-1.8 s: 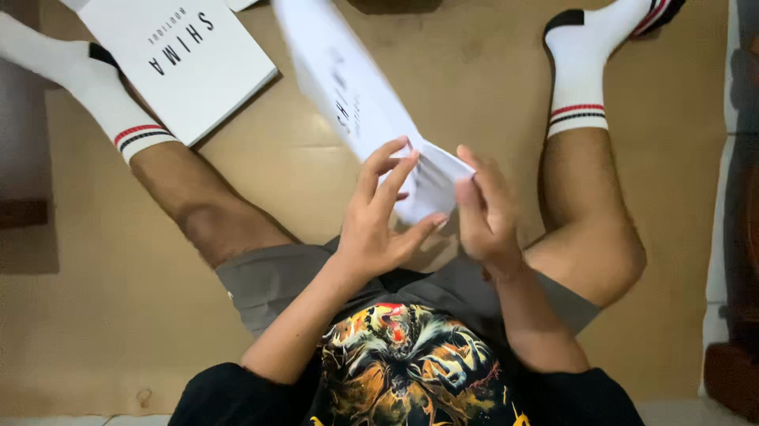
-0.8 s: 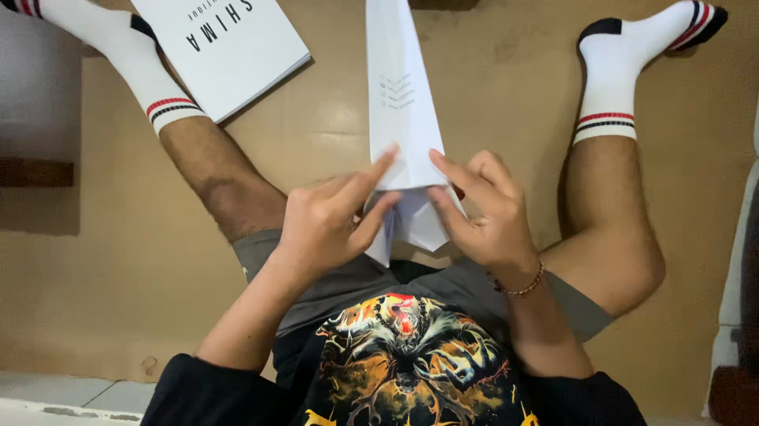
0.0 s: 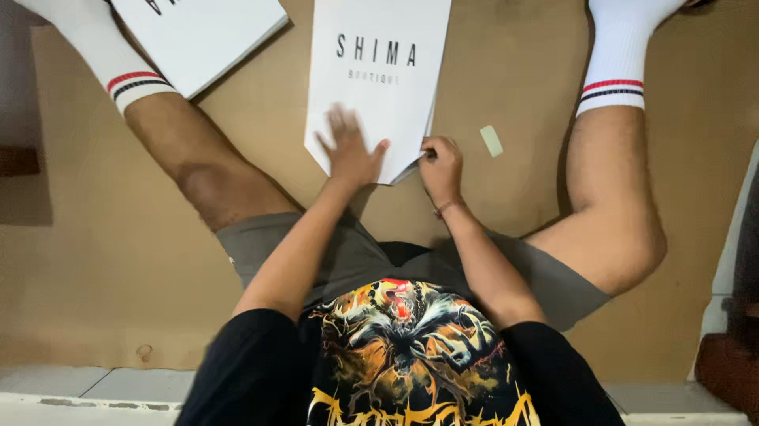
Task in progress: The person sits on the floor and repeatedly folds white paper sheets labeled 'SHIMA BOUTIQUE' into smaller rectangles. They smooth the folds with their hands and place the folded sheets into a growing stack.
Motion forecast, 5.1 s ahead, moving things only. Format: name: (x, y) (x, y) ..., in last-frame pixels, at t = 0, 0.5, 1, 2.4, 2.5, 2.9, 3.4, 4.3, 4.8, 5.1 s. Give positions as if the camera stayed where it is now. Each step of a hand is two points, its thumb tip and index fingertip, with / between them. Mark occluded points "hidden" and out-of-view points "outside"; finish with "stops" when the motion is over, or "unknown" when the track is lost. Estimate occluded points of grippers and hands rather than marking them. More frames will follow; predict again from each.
white SHIMA paper bag: (375, 73) (374, 78) (373, 78) (399, 73) (399, 73) (392, 73) (394, 85) (394, 91) (397, 100) (400, 85)
small pale green creasing tool: (491, 141) (491, 141) (488, 135) (464, 167) (464, 167) (464, 167) (474, 179) (393, 208) (506, 143) (506, 143)
left hand: (389, 141)/(352, 116) (412, 140)/(410, 112) (415, 145)/(410, 115) (354, 122)/(332, 109) (361, 121)/(347, 102) (392, 115)/(364, 88) (400, 115)/(383, 113) (416, 140)/(392, 121) (369, 169)/(363, 137) (348, 145)/(348, 144)
right hand: (425, 154)/(425, 151) (431, 150)/(427, 143) (485, 147)/(493, 134) (448, 118)/(461, 112) (441, 121)/(446, 115) (409, 119)/(442, 90) (472, 186)/(466, 177) (401, 212)/(397, 214) (465, 134)/(463, 116) (448, 153)/(447, 146)

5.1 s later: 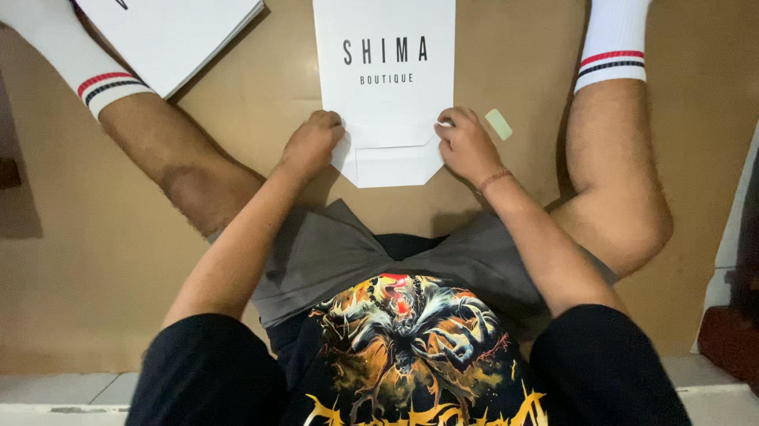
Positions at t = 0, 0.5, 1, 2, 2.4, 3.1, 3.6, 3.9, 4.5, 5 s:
white SHIMA paper bag: (385, 73) (385, 76) (392, 64) (385, 49) outside outside outside hidden hidden hidden
white SHIMA paper bag: (168, 30) (168, 30) (168, 30) (168, 30) outside (255, 6) (355, 127) (330, 131) (323, 139) (325, 137)
left hand: (337, 137)/(337, 136) (354, 178)/(341, 162) (357, 145)/(354, 128) (330, 107)/(311, 66) outside (221, 97)/(225, 83) (383, 135)/(387, 124) (410, 127)/(418, 97) (401, 110)/(414, 93) (412, 116)/(418, 96)
right hand: (441, 141)/(438, 133) (422, 170)/(441, 154) (407, 137)/(407, 131) (470, 125)/(464, 77) (493, 47)/(503, 23) (439, 116)/(443, 106) (433, 142)/(443, 119) (422, 125)/(433, 113) (433, 126)/(419, 113) (482, 129)/(484, 115)

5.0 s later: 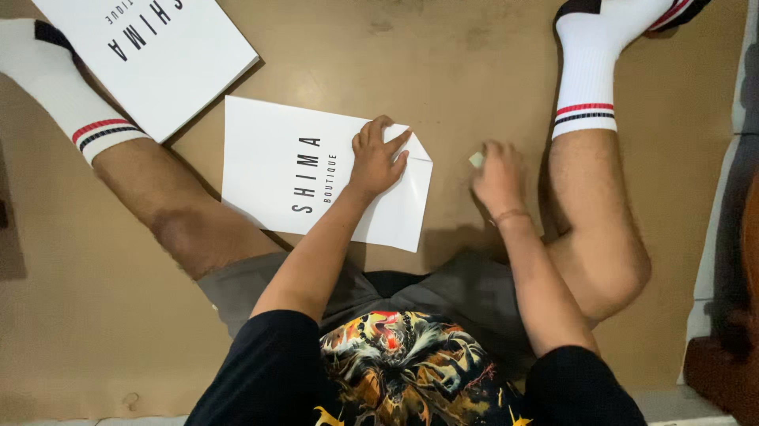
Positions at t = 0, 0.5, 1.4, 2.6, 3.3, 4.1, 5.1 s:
white SHIMA paper bag: (323, 173) (325, 166) (357, 107) (379, 162) (366, 125) (341, 110) (346, 107)
small pale green creasing tool: (477, 160) (470, 166) (452, 182) (452, 182) (452, 182) (452, 182) (371, 219)
left hand: (405, 153)/(410, 135) (410, 166)/(404, 128) (442, 254)/(430, 166) (361, 251)/(357, 212) (375, 217)/(374, 171) (388, 173)/(384, 146) (387, 169)/(385, 146)
right hand: (470, 166)/(471, 153) (425, 152)/(420, 150) (423, 229)/(441, 165) (425, 241)/(410, 228) (422, 180)/(426, 179) (401, 187)/(404, 177) (391, 228)/(377, 220)

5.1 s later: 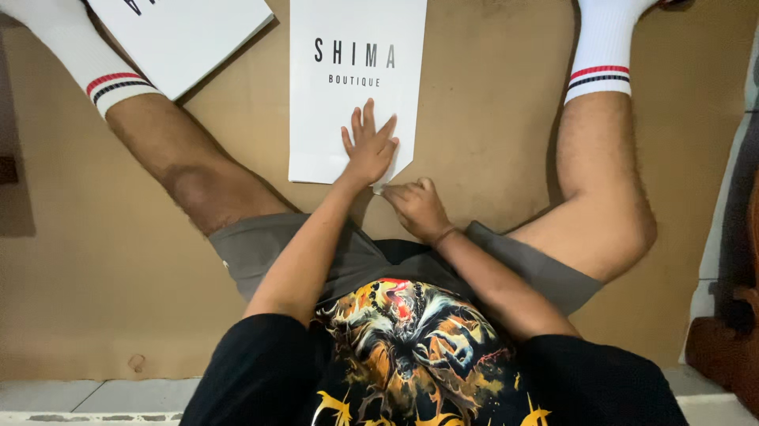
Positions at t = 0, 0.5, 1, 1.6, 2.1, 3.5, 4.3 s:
white SHIMA paper bag: (356, 77) (377, 67) (368, 74) (367, 70) (365, 66) (371, 66) (433, 62)
small pale green creasing tool: (379, 188) (437, 169) (437, 169) (437, 169) (440, 168) hidden hidden
left hand: (395, 141)/(393, 119) (383, 162)/(389, 158) (426, 159)/(412, 101) (429, 160)/(407, 101) (429, 136)/(402, 91) (412, 125)/(404, 112) (412, 165)/(445, 144)
right hand: (397, 202)/(384, 193) (398, 159)/(410, 152) (453, 161)/(445, 159) (430, 143)/(446, 142) (441, 166)/(444, 160) (444, 155)/(444, 150) (476, 124)/(504, 140)

